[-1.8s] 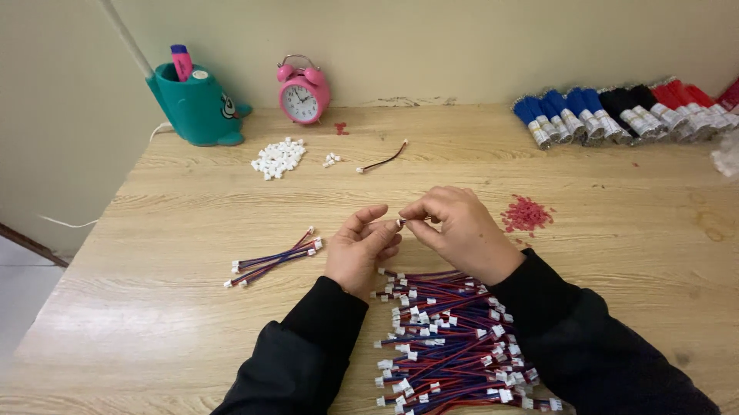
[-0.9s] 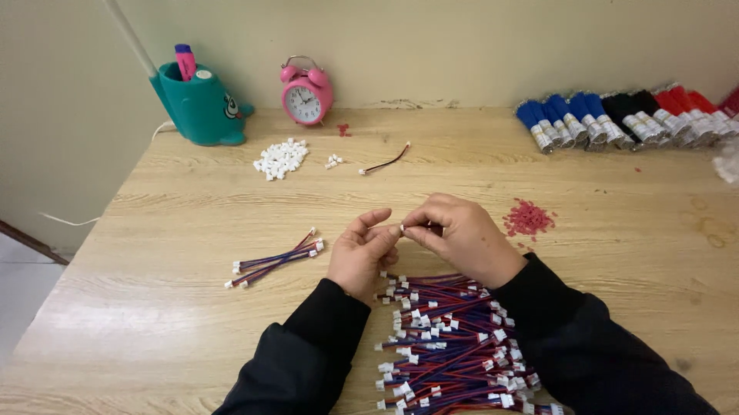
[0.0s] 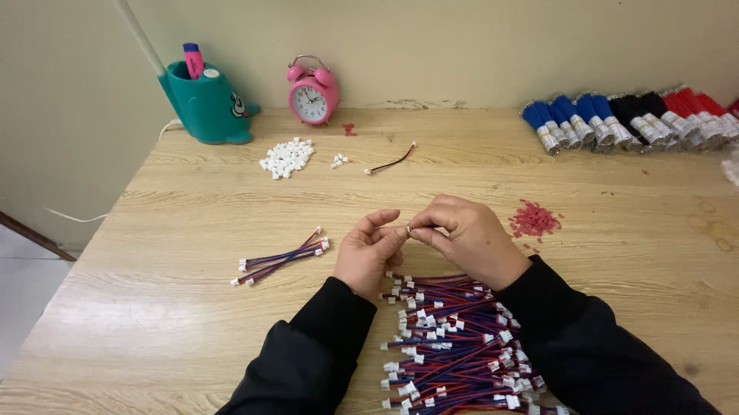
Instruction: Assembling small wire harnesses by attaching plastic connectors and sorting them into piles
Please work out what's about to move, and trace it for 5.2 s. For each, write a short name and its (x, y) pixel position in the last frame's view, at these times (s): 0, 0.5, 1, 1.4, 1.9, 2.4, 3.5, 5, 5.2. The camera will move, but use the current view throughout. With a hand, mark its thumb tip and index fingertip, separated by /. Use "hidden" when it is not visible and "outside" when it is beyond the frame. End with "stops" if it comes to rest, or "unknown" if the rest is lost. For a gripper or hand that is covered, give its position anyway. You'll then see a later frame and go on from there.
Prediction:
red and blue wire harness with white connectors: (439, 231) (441, 228) (428, 228) (306, 253) stops
red and blue wire harness with white connectors: hidden hidden hidden hidden hidden (441, 247) (391, 217) (418, 224) (418, 222)
left hand: (404, 230)/(395, 214) (405, 231)/(399, 211) (388, 225)/(389, 209) (259, 247)/(262, 237) (409, 240)/(424, 229) (413, 240)/(419, 230) (374, 214)/(376, 220) (388, 219)/(390, 217) (389, 218)/(391, 217)
right hand: (412, 232)/(409, 229) (418, 236)/(412, 231) (435, 226)/(428, 221) (452, 282)/(459, 279) (446, 288)/(454, 281) (461, 245)/(461, 254) (443, 289)/(422, 236) (502, 233)/(509, 233) (498, 231)/(506, 234)

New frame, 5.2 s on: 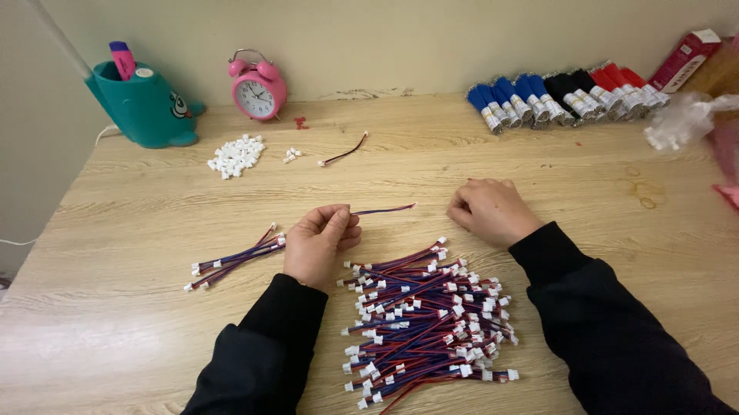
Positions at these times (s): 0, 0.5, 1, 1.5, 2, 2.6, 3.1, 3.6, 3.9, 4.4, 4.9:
red and blue wire harness with white connectors: (373, 211) (375, 213) (377, 214) (377, 214) (376, 215) (368, 210) (382, 218) (383, 221) (403, 219) (393, 250) (402, 257)
left hand: (344, 210)/(347, 209) (345, 213)/(348, 210) (346, 213)/(348, 210) (346, 214)/(348, 211) (346, 213)/(348, 210) (351, 207)/(349, 206) (357, 213)/(353, 208) (356, 213)/(354, 209) (357, 213)/(359, 211) (371, 223)/(374, 225) (366, 221)/(370, 224)
right hand: (449, 212)/(457, 215) (449, 211)/(453, 206) (458, 196)/(463, 197) (451, 212)/(458, 210) (454, 198)/(457, 195) (383, 215)/(377, 206) (371, 219)/(360, 197) (372, 222)/(369, 219) (374, 218)/(368, 199) (369, 225)/(354, 198) (372, 228)/(366, 218)

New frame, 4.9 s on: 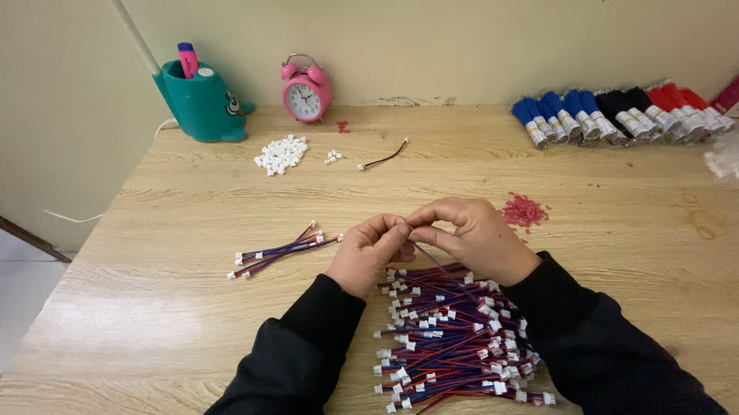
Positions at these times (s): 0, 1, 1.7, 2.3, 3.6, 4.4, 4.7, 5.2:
red and blue wire harness with white connectors: (439, 265) (437, 267) (427, 224) (430, 229) stops
left hand: (404, 227)/(407, 230) (405, 228)/(410, 230) (395, 216)/(390, 207) (396, 215)/(400, 221) (399, 218)/(403, 228) stops

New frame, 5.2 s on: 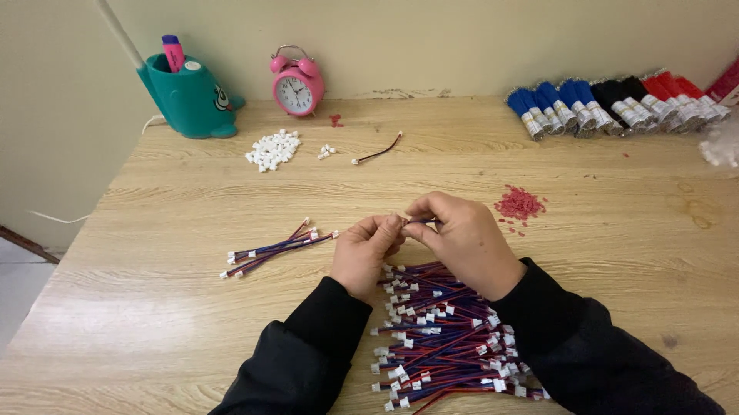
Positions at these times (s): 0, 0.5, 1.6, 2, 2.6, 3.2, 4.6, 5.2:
red and blue wire harness with white connectors: (430, 221) (425, 225) (428, 227) (431, 222) (333, 203) (294, 223) stops
red and blue wire harness with white connectors: hidden hidden hidden hidden hidden (435, 266) (419, 197) (418, 197)
left hand: (398, 218)/(402, 226) (397, 216)/(399, 224) (400, 219)/(401, 227) (393, 215)/(397, 224) (301, 200)/(298, 204) (394, 269)/(402, 250) (389, 206)/(392, 204) (398, 215)/(400, 207)
right hand: (408, 226)/(407, 217) (399, 222)/(400, 223) (405, 229)/(407, 227) (411, 223)/(399, 218) (463, 205)/(456, 190) (436, 265)/(448, 260) (487, 215)/(489, 209) (463, 204)/(465, 199)

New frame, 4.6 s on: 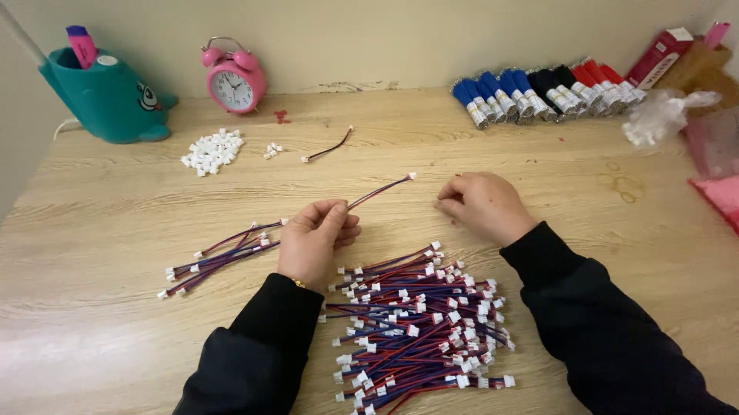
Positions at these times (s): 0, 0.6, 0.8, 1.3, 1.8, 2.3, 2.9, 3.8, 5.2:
red and blue wire harness with white connectors: (372, 194) (371, 194) (371, 209) (361, 214) (359, 211) (379, 214) (384, 217) (389, 217) (228, 247)
left hand: (341, 206)/(345, 203) (352, 214)/(354, 205) (349, 213)/(351, 206) (342, 210)/(347, 208) (343, 209)/(345, 213) (352, 213)/(346, 201) (351, 213)/(347, 199) (355, 216)/(350, 196) (345, 230)/(348, 219)
right hand: (440, 207)/(442, 201) (415, 199)/(416, 194) (396, 207)/(389, 201) (374, 219)/(368, 208) (367, 217)/(362, 208) (362, 217)/(363, 213) (356, 220)/(356, 221) (367, 224)/(361, 219) (453, 193)/(455, 188)

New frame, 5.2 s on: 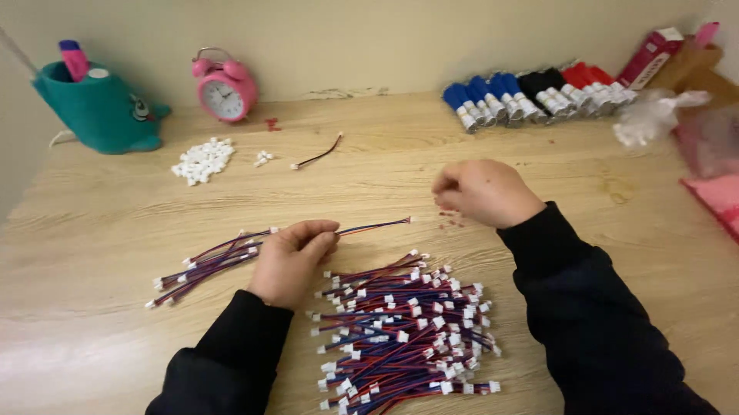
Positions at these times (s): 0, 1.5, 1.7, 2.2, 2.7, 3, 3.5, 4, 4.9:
red and blue wire harness with white connectors: (367, 227) (363, 232) (363, 232) (363, 232) (354, 232) (351, 234) (365, 228) (375, 229) (373, 234)
right hand: (439, 200)/(441, 194) (429, 224)/(441, 225) (431, 214)/(441, 214) (423, 221)/(432, 220) (366, 229)/(362, 223) (350, 232)/(346, 227) (345, 234)/(329, 215) (346, 238)/(340, 218) (352, 237)/(353, 232)

